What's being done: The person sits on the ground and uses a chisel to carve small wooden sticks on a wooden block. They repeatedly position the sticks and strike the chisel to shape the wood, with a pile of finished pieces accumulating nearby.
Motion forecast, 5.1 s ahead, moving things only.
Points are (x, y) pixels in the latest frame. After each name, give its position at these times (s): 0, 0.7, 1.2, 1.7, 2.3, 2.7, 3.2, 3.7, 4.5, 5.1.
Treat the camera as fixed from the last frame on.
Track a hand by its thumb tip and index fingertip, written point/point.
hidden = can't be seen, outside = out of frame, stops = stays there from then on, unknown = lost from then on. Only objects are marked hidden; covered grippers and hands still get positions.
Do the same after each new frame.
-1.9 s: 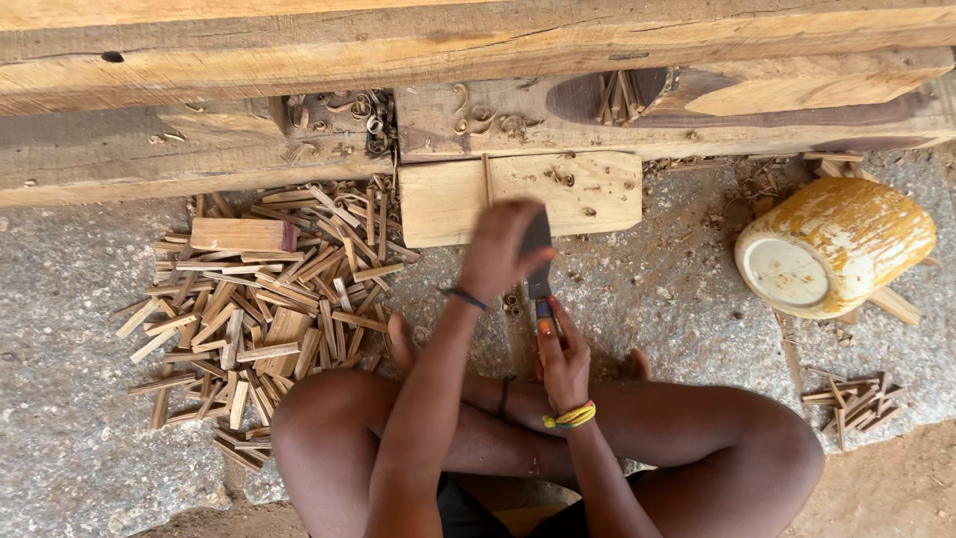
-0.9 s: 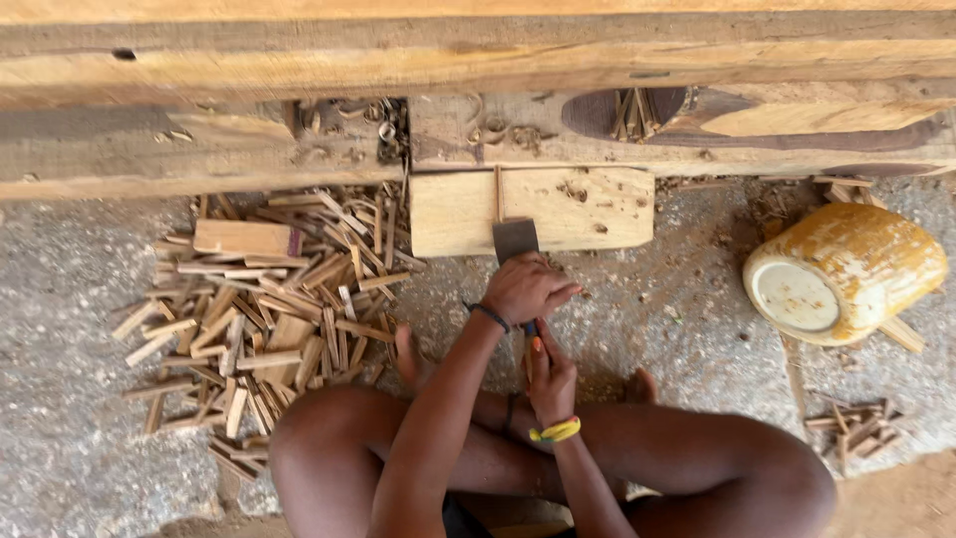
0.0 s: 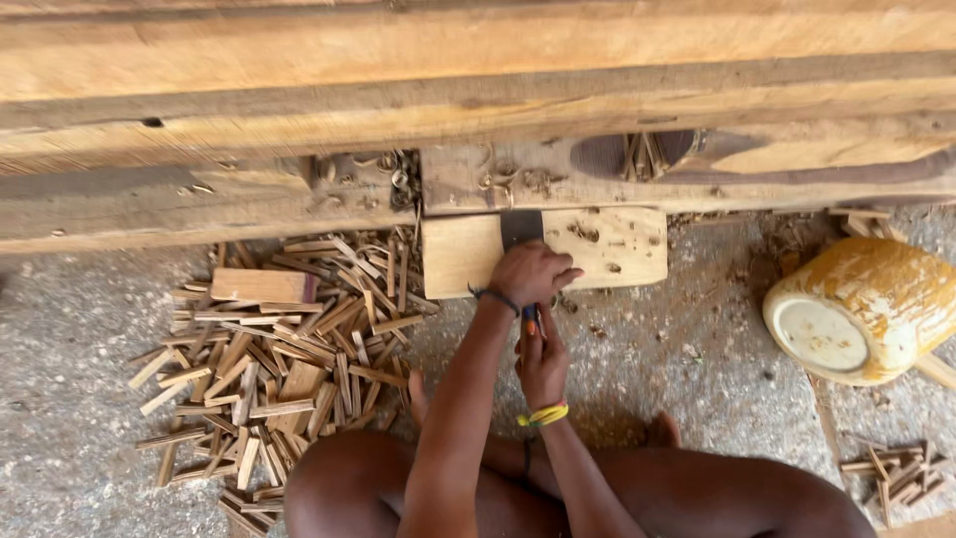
wide-bladed chisel with wooden handle: (529, 287) (548, 333) (546, 331) (548, 331) (537, 327) (530, 321) (528, 314) (524, 268) (603, 310) (555, 323)
left hand: (579, 271)/(558, 270) (602, 320)/(587, 314) (597, 317)/(575, 318) (593, 312)/(572, 314) (585, 310)/(566, 310) (579, 307)/(560, 308) (577, 296)/(560, 293) (570, 247)/(550, 249) (522, 267)/(509, 243) (509, 267)/(494, 237)
right hand: (533, 326)/(539, 301) (566, 373)/(561, 358) (565, 373)/(561, 356) (567, 374)/(563, 357) (546, 372)/(544, 363) (539, 366)/(538, 358) (537, 358)/(534, 350) (527, 306)/(526, 300) (598, 344)/(599, 339) (557, 359)/(562, 347)

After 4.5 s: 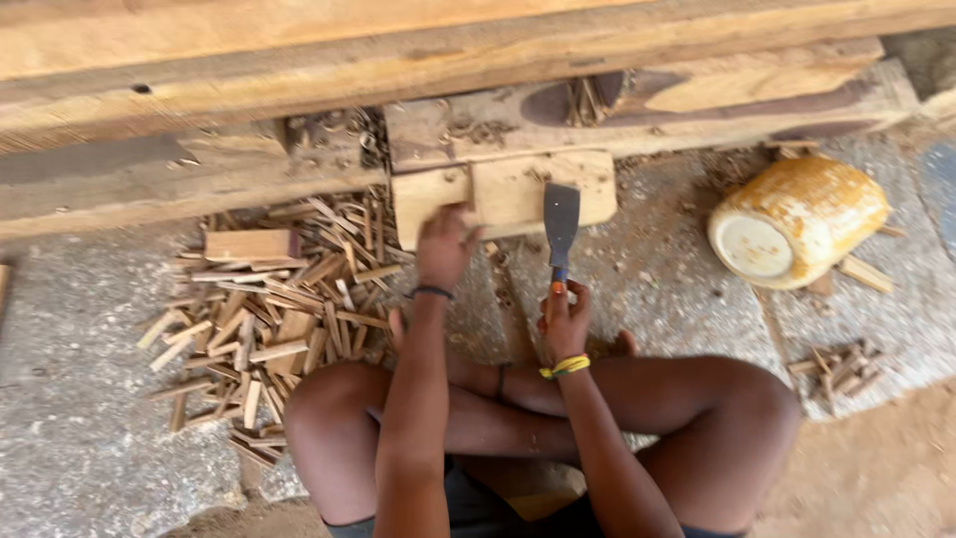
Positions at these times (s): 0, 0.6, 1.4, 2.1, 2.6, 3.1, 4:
wide-bladed chisel with wooden handle: (560, 254) (519, 271) (519, 276) (523, 279) (509, 281) (519, 282) (522, 267)
left hand: (481, 221)/(467, 201) (472, 226)/(454, 200) (464, 218)/(442, 205) (560, 245)/(551, 209) (853, 358)/(847, 344) (875, 302)/(900, 272) (575, 260)/(569, 267)
right hand: (559, 284)/(561, 282) (524, 302)/(528, 293) (524, 308)/(528, 303) (531, 316)/(531, 305) (516, 323)/(520, 311) (524, 315)/(525, 299) (540, 306)/(537, 294)

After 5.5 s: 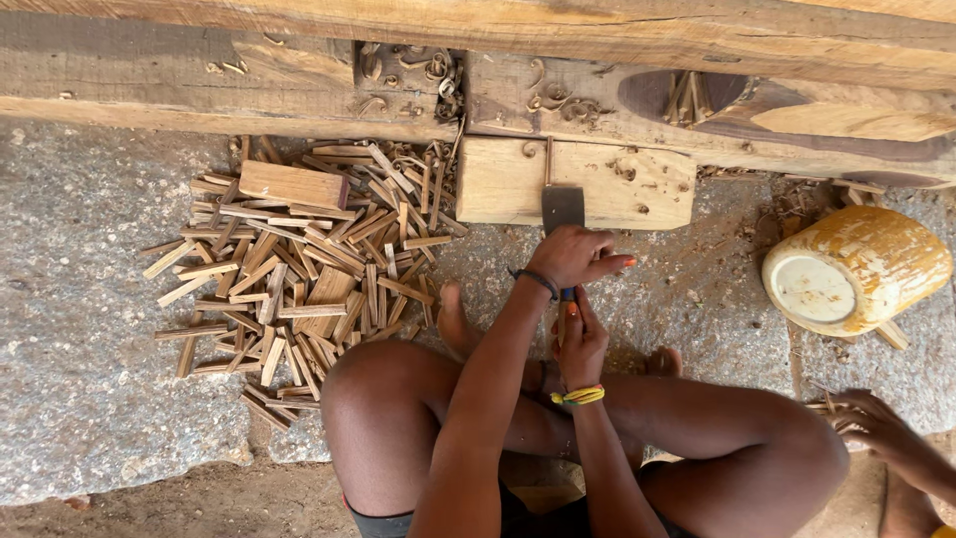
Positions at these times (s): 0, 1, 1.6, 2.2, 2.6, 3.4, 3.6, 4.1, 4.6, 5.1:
wide-bladed chisel with wooden handle: (566, 266) (561, 221) (594, 279) (616, 272) (617, 273) (613, 267) (609, 272) (583, 277) (582, 275) (577, 272)
thin carved wooden stick: (548, 164) hidden hidden hidden (568, 169) stops
left hand: (630, 265)/(601, 258) (629, 209)/(597, 203) (646, 283)/(627, 275) (582, 165)/(579, 157) (563, 187)/(549, 178) (547, 158)/(532, 154) (553, 176)/(544, 154) (637, 272)/(613, 263) (636, 263)/(617, 258) (629, 251)/(614, 251)
right hand: (573, 311)/(574, 287) (561, 255)/(563, 239) (608, 316)/(602, 311) (618, 310)/(616, 301) (620, 307)/(621, 300) (617, 307)/(616, 296) (613, 307)/(611, 297) (593, 315)/(592, 305) (591, 315)/(590, 306) (582, 310)/(584, 305)

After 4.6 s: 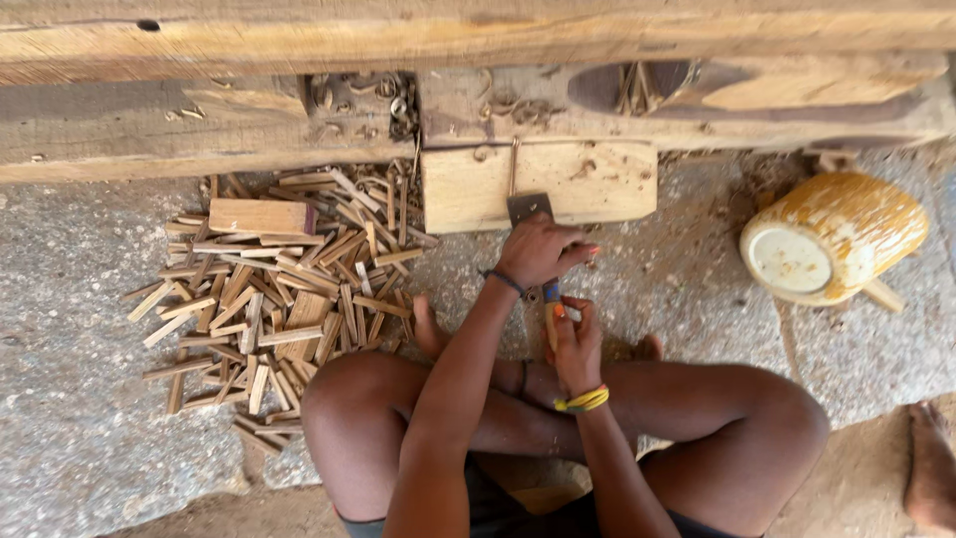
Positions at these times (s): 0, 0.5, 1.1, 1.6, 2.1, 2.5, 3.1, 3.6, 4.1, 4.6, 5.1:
wide-bladed chisel with wooden handle: (547, 272) (542, 269) (539, 267) (541, 261) (542, 251) (541, 217) (569, 216) (587, 257) (595, 267) (559, 269) (546, 271)
left hand: (596, 253)/(580, 251) (590, 242)/(577, 244) (587, 244)/(575, 241) (586, 233)/(569, 238) (587, 219)/(568, 235) (591, 187)/(569, 197) (594, 222)/(589, 216) (524, 218)/(507, 183) (524, 202)/(496, 169) (607, 268)/(599, 243) (585, 249)/(575, 248)
right hand: (560, 311)/(560, 302) (550, 307)/(553, 302) (545, 306)/(546, 301) (545, 301)/(548, 298) (547, 290)/(548, 286) (546, 255)/(547, 253) (576, 253)/(575, 248) (576, 290)/(588, 285) (601, 298)/(600, 293) (575, 307)/(570, 303) (561, 312)/(560, 307)

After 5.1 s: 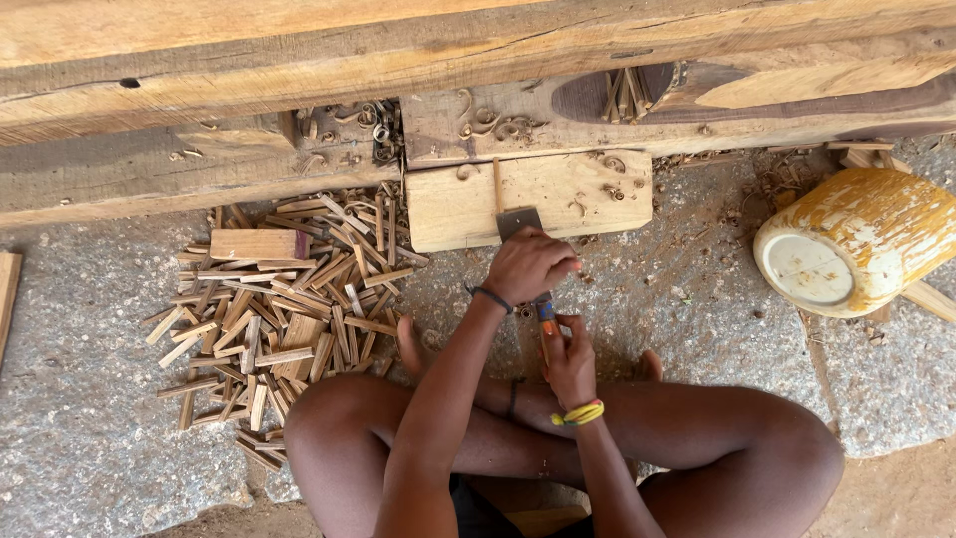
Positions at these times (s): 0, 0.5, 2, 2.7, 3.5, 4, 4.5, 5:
wide-bladed chisel with wooden handle: (538, 284) (530, 268) (673, 259) (678, 233) (582, 144) (510, 211) (575, 269) (565, 253)
thin carved wooden stick: (497, 187) (497, 187) (488, 181) (426, 220) (436, 197) (403, 200) (550, 166) (606, 76)
left hand: (578, 261)/(569, 260) (568, 247)/(561, 246) (512, 212)/(472, 192) (428, 257)/(420, 263) (437, 237)/(434, 240) (407, 252)/(401, 249) (552, 205)/(536, 209) (616, 93)/(601, 103)
right hand: (552, 327)/(552, 321) (536, 306)/(539, 309) (647, 289)/(657, 280) (667, 261)/(667, 263) (565, 177)/(581, 168) (519, 253)/(520, 238) (573, 305)/(583, 296) (554, 297)/(572, 276)

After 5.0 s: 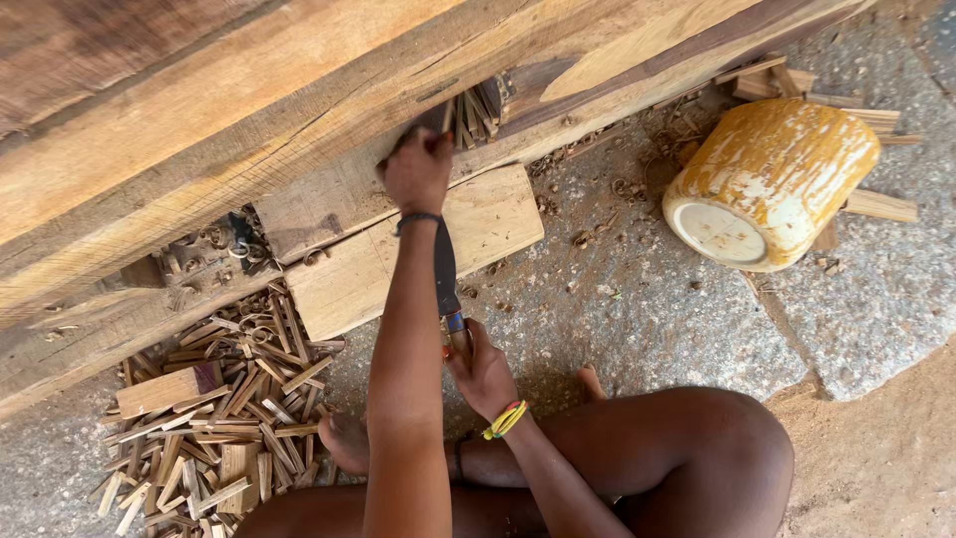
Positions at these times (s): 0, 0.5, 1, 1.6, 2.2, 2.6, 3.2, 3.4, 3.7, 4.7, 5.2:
wide-bladed chisel with wooden handle: (450, 303) (447, 302) (480, 333) (450, 351) (435, 359) (419, 361) (398, 329) (400, 319) (401, 311) (431, 339) (442, 332)
left hand: (448, 137)/(441, 149) (448, 132)/(448, 128) (312, 381)/(314, 371) (300, 439)/(291, 429) (257, 453)/(255, 444) (148, 487)/(154, 470) outside outside outside outside outside
right hand: (449, 351)/(465, 322) (455, 349)/(463, 316) (486, 380)/(497, 351) (461, 389)/(469, 382) (447, 397)/(461, 390) (435, 397)/(446, 390) (407, 369)/(429, 363) (408, 360)/(427, 352) (410, 353)/(429, 349) (442, 383)/(457, 378) (455, 374)/(463, 363)

